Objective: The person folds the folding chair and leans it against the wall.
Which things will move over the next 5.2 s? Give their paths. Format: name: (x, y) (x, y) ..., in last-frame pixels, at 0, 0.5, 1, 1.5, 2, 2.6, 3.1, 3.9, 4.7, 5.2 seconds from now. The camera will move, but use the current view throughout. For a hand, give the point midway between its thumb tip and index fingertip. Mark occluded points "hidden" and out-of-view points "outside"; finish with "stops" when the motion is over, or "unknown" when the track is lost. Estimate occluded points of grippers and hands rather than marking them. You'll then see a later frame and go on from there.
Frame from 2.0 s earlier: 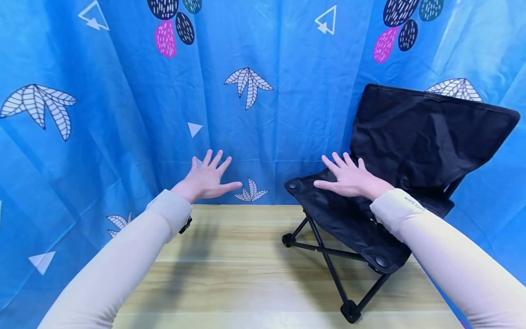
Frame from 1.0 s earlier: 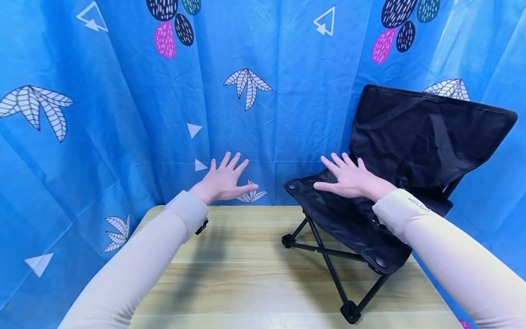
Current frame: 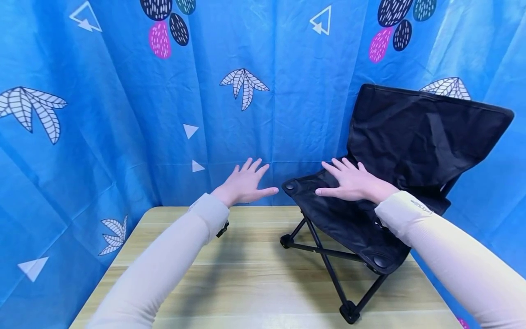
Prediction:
black folding chair: (383, 196) (383, 196) (383, 196) (383, 196) (384, 197) (381, 197) (374, 196) (356, 192) (344, 191) (337, 190)
left hand: (270, 177) (277, 177) (287, 178) (295, 180) (297, 184) (293, 185) (287, 186) (272, 188) (262, 188) (255, 189)

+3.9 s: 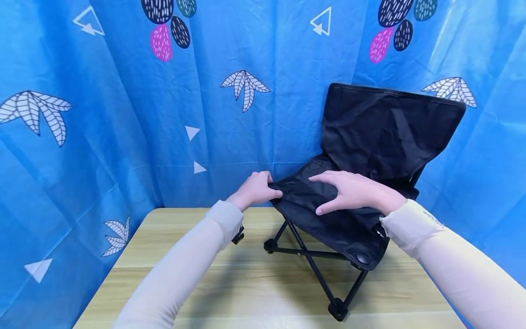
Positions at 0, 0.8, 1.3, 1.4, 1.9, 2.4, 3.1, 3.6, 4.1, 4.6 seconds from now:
black folding chair: (358, 193) (345, 192) (338, 191) (336, 191) (327, 191) (319, 191) (307, 191) (298, 190) (291, 190) (287, 190)
left hand: (273, 189) (263, 189) (256, 190) (255, 189) (246, 189) (237, 189) (228, 192) (225, 197) (222, 203) (222, 206)
right hand: (310, 194) (305, 211) (304, 226) (304, 229) (300, 243) (297, 259) (293, 261) (295, 263) (298, 260) (303, 255)

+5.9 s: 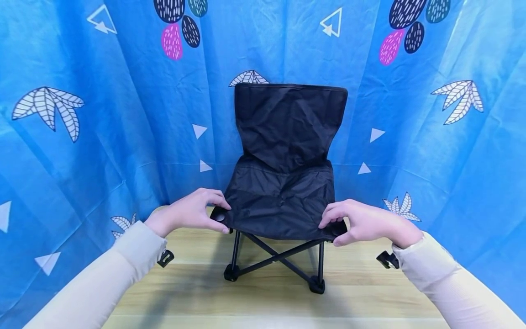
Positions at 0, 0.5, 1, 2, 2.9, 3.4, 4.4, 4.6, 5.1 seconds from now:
right hand: (324, 238) (327, 232) stops

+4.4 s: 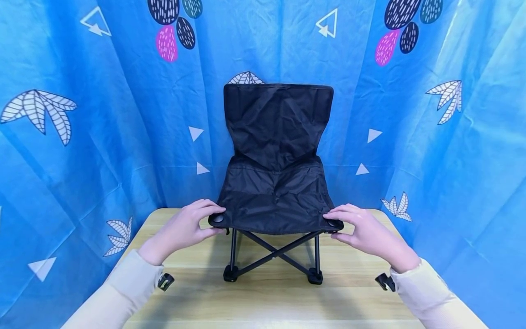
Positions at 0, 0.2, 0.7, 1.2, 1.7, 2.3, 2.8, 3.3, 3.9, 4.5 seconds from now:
left hand: (219, 222) (219, 222) (219, 224) (219, 224) (220, 224) (225, 221) (224, 219) (226, 217) (228, 214) (231, 213)

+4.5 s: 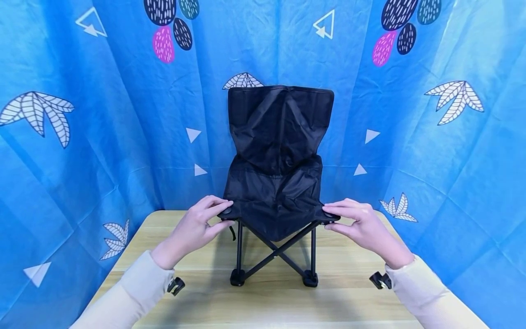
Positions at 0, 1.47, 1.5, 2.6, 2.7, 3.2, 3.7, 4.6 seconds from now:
left hand: (229, 214) (236, 209) (236, 209) (244, 205) (245, 204) (247, 204) (250, 203) (257, 201)
right hand: (323, 220) (318, 214) (318, 214) (314, 210) (313, 209) (312, 208) (308, 207) (300, 203)

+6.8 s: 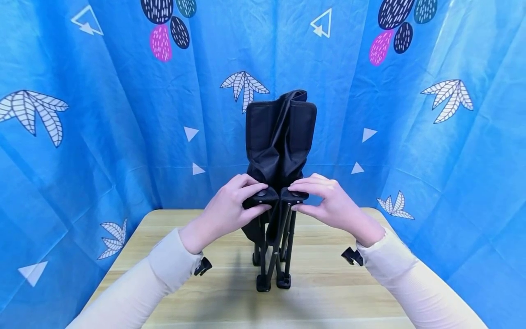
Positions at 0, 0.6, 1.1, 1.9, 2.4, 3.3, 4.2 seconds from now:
left hand: (265, 199) (259, 199) (255, 199) (258, 197) (262, 196) (262, 197) (250, 197)

